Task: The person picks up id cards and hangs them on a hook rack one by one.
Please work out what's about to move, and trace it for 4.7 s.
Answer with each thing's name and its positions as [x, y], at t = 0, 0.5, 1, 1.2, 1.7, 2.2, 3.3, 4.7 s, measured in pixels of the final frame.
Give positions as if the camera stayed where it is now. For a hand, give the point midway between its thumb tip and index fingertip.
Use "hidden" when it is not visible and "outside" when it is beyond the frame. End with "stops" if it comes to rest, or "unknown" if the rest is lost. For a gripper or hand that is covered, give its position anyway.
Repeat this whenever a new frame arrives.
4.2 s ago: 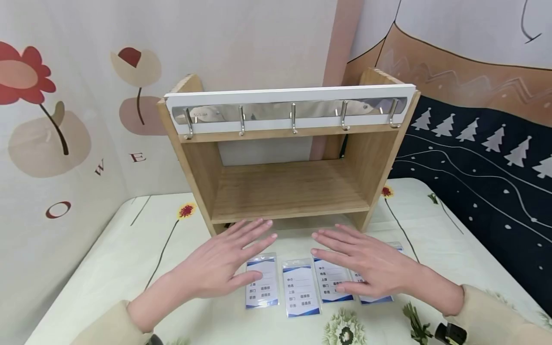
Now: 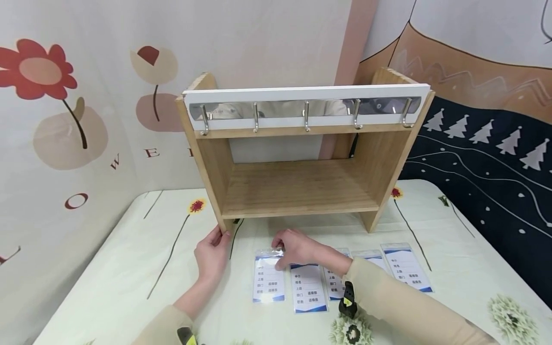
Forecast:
blue and white ID card in clear sleeve: [269, 276] [271, 268] [272, 260] [273, 254] [273, 245] [273, 221] [263, 184] [226, 168]
right hand: [267, 260] [269, 251] [270, 240] [270, 236] [271, 227] [273, 203] [266, 169] [227, 148]

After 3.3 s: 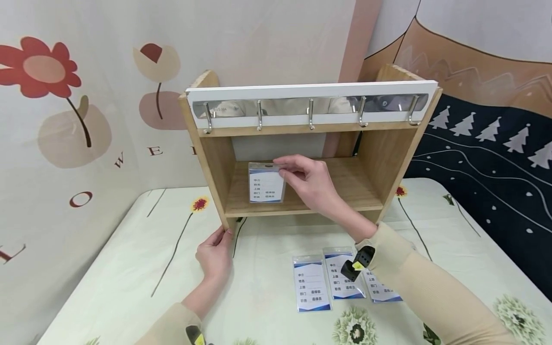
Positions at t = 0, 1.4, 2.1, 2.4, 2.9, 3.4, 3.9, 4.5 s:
blue and white ID card in clear sleeve: [267, 183] [227, 166] [207, 157] [204, 155] [205, 160] [210, 161] stops
right hand: [269, 168] [230, 146] [210, 138] [208, 135] [208, 131] [210, 133] [230, 151] [283, 195]

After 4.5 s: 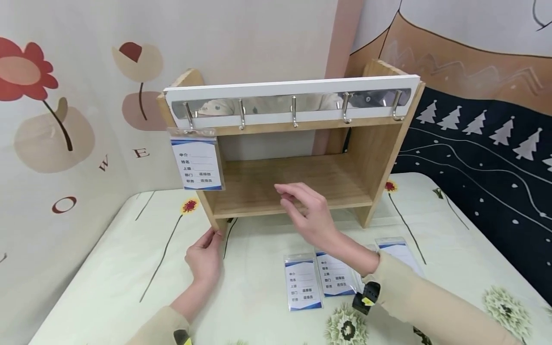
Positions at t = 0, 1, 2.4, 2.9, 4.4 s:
right hand: [270, 195] [292, 239] [294, 261] [295, 263] [292, 249]

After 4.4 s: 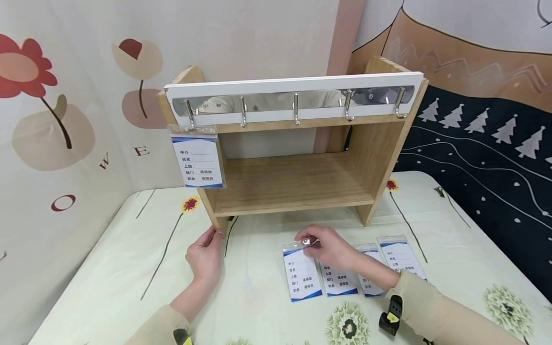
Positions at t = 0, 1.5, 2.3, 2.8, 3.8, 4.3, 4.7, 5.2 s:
blue and white ID card in clear sleeve: [302, 272] [293, 239] [290, 226] [284, 216] [272, 189] [263, 180] [258, 171] [253, 162]
right hand: [293, 247] [289, 219] [286, 206] [282, 197] [271, 171] [264, 161] [260, 152] [255, 144]

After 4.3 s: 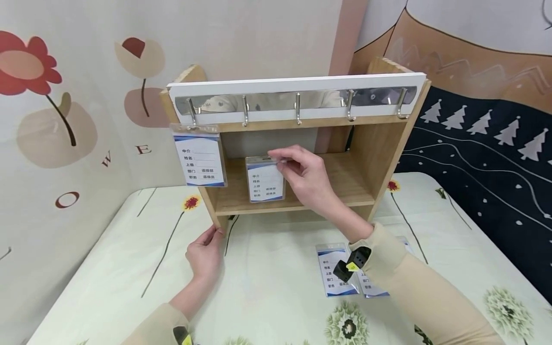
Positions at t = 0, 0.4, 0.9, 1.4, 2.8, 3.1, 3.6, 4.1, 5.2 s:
blue and white ID card in clear sleeve: [265, 179] [259, 170] [254, 161] [250, 155] [246, 162] [246, 163] [247, 161] [249, 156] [249, 155]
right hand: [266, 161] [262, 151] [257, 144] [252, 132] [245, 124] [245, 124] [247, 124] [254, 130] [315, 193]

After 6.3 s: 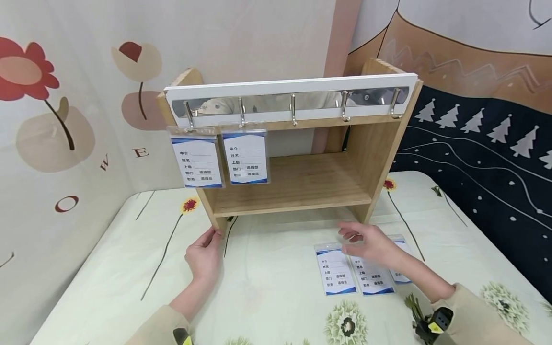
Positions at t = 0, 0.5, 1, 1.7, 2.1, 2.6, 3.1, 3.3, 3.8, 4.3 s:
blue and white ID card in clear sleeve: [336, 269] [336, 269] [336, 269] [335, 269] [334, 266] [331, 260] [329, 253] [326, 247] [322, 245] [317, 220]
right hand: [332, 237] [329, 246] [328, 250] [327, 251] [327, 244] [324, 237] [324, 232] [324, 227] [320, 223] [316, 201]

